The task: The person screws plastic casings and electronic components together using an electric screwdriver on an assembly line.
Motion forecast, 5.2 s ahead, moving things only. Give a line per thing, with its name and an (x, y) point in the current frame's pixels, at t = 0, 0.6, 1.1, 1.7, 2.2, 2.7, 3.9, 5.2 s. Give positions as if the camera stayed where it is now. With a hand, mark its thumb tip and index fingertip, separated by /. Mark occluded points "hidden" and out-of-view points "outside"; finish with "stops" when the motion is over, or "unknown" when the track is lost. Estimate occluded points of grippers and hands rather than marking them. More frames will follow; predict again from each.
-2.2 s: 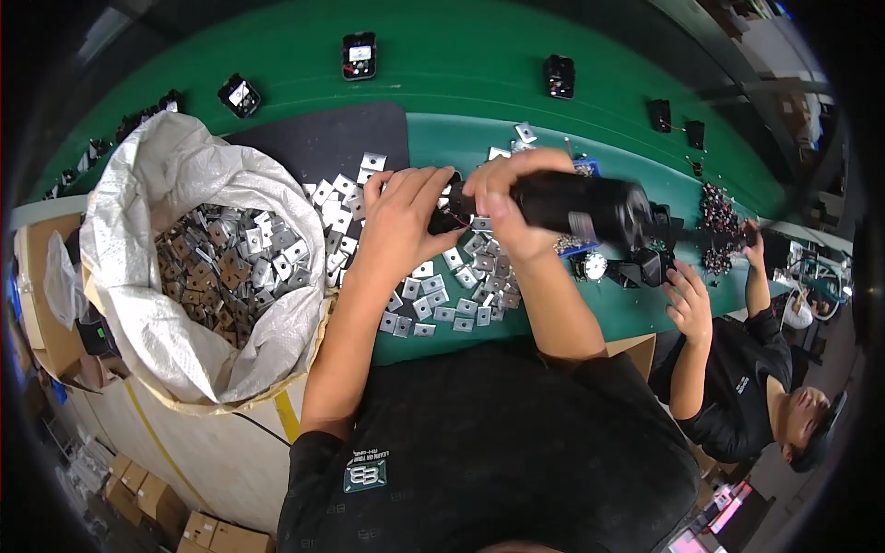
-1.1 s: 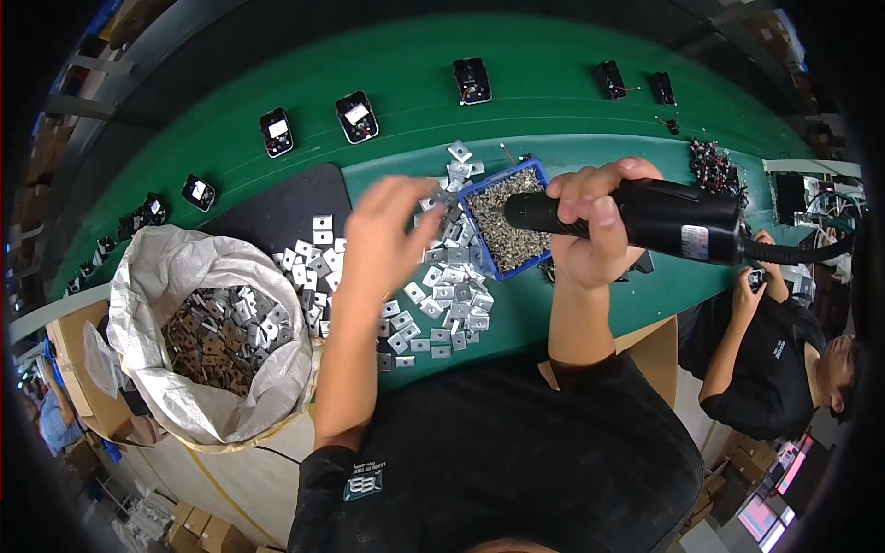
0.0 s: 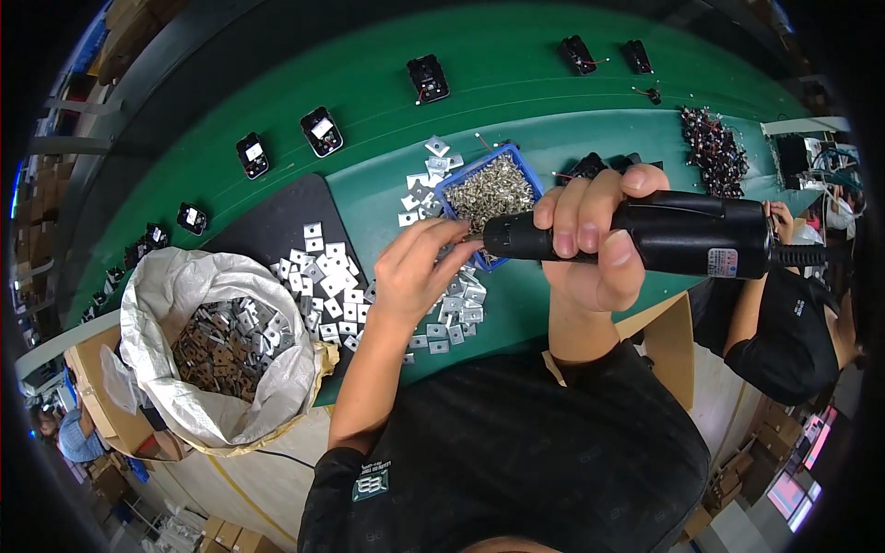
black electric screwdriver: (636, 235) (642, 250) (643, 255) (496, 364) (522, 351) (573, 188) (573, 162) (455, 160)
black plastic casing: hidden hidden hidden hidden (520, 208) (367, 226) (379, 222) (367, 229)
small metal plate: hidden hidden hidden hidden hidden hidden (364, 210) (318, 229)
left hand: (473, 243)/(462, 225) (470, 245)/(457, 228) (467, 251)/(458, 240) (580, 261)/(590, 226) (518, 216)/(519, 184) (355, 228)/(347, 202) (356, 225)/(348, 220) (398, 245)/(357, 196)
right hand: (618, 250)/(633, 166) (610, 262)/(632, 180) (593, 268)/(615, 187) (494, 410)/(504, 363) (513, 404)/(512, 348) (501, 233)/(507, 183) (499, 204)/(506, 157) (414, 170)/(429, 117)

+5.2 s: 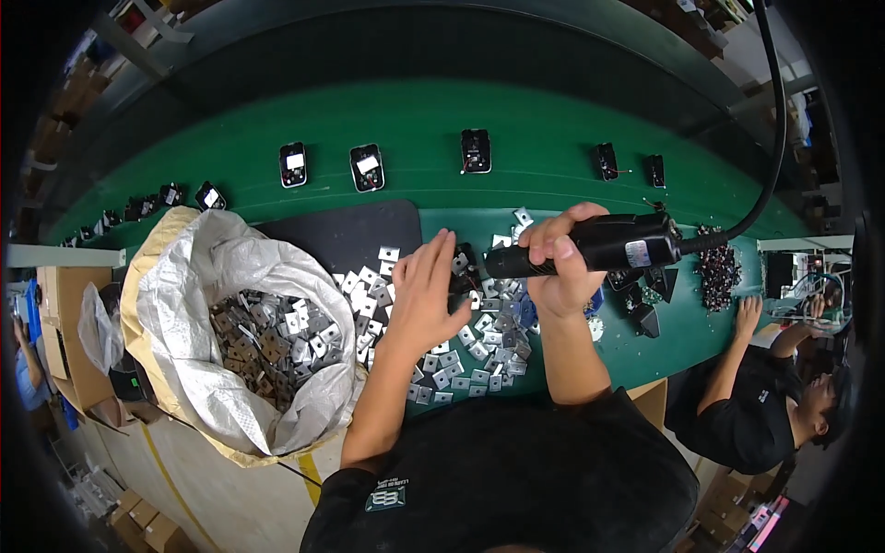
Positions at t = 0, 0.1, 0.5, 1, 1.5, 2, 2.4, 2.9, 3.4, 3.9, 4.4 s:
black electric screwdriver: (588, 246) (575, 248) (553, 243) (547, 251) (536, 274) (644, 260) (660, 267) (655, 255) (659, 267) (654, 265) (645, 261)
black plastic casing: (462, 272) (462, 271) (456, 270) (452, 267) (463, 270) (545, 170) stops
black plastic casing: (476, 151) (476, 151) (476, 151) (476, 151) (476, 151) (476, 151) (435, 149) (455, 221) (458, 261) (466, 262) (466, 262)
small metal plate: (460, 263) hidden hidden hidden hidden (548, 167) (535, 169) stops
left hand: (467, 293)/(449, 237) (471, 303)/(456, 238) (474, 296)/(457, 241) (474, 294)/(459, 241) (468, 287)/(453, 237) (509, 191)/(506, 141) (451, 179)/(441, 120) (456, 246)/(457, 187) (460, 321)/(471, 292) (457, 315)/(459, 303) (450, 265)/(445, 256)
right hand: (559, 244)/(573, 205) (542, 243)/(562, 205) (517, 237)/(539, 204) (505, 245)/(531, 223) (473, 266)/(507, 225) (611, 241)/(636, 217) (636, 254)/(661, 225) (630, 237)/(646, 214) (636, 246)/(655, 222) (631, 250)/(647, 227) (624, 251)/(636, 220)

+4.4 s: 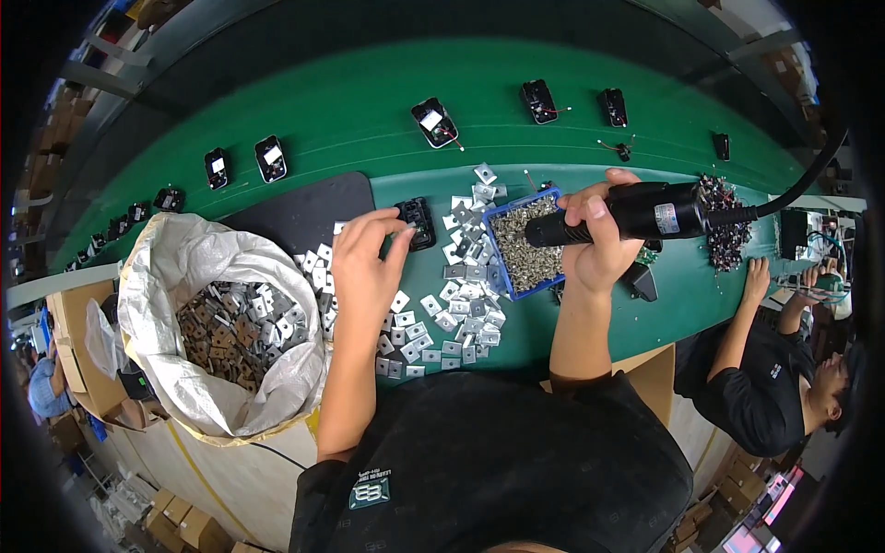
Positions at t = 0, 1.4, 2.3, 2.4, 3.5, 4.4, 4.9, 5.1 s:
black electric screwdriver: (622, 216) (649, 246) (647, 265) (645, 266) (610, 267) (532, 239) (514, 231) (512, 234)
black plastic casing: (415, 224) (415, 224) (415, 224) (415, 224) (415, 224) (429, 246) stops
small metal plate: (408, 225) hidden hidden hidden hidden (427, 237) stops
left hand: (406, 234)/(398, 225) (488, 257)/(480, 222) (504, 263)/(499, 254) (502, 264)/(498, 255) (478, 268)/(467, 265) (445, 271)/(417, 213) stops
right hand: (592, 204)/(609, 167) (623, 236)/(644, 191) (644, 271)/(661, 212) (642, 273)/(660, 214) (614, 278)/(629, 212) (481, 236)/(514, 193) (466, 227)/(499, 187) (459, 228)/(492, 195)

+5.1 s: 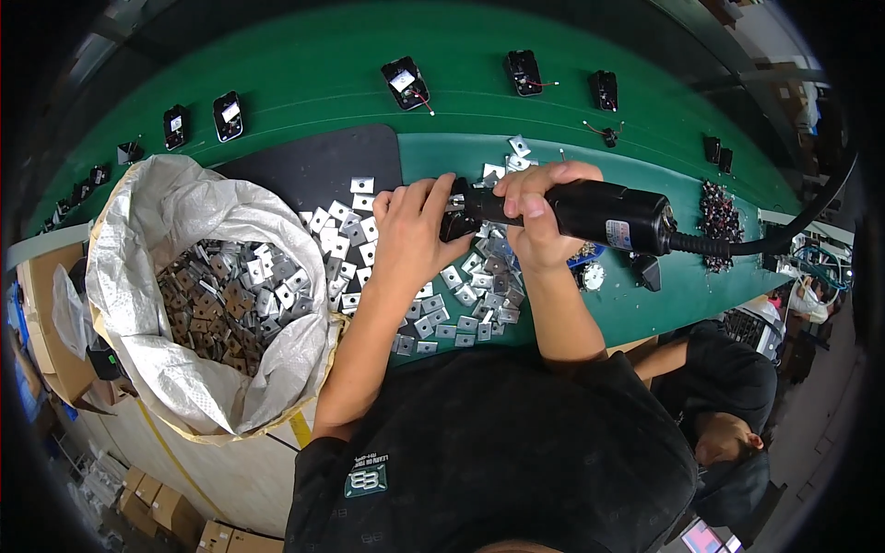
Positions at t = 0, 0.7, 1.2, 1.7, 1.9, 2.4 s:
black electric screwdriver: (577, 212) (663, 240) (663, 211) (683, 228) (686, 232) (700, 245)
black plastic casing: (458, 210) (464, 170) (444, 102) (437, 97) (437, 97) hidden
small metal plate: (455, 202) (461, 164) (449, 126) (438, 93) (438, 93) hidden
small metal plate: hidden hidden hidden (490, 185) (495, 168) (487, 64)
left hand: (463, 236)/(451, 177) (467, 198)/(456, 137) (449, 121)/(464, 69) (483, 194)/(486, 177) (493, 160)/(487, 148) (486, 64)/(475, 58)
right hand: (522, 197)/(558, 169) (637, 222)/(672, 186) (633, 187)/(661, 168) (654, 212)/(684, 184) (662, 215)/(688, 189) (684, 234)/(705, 207)

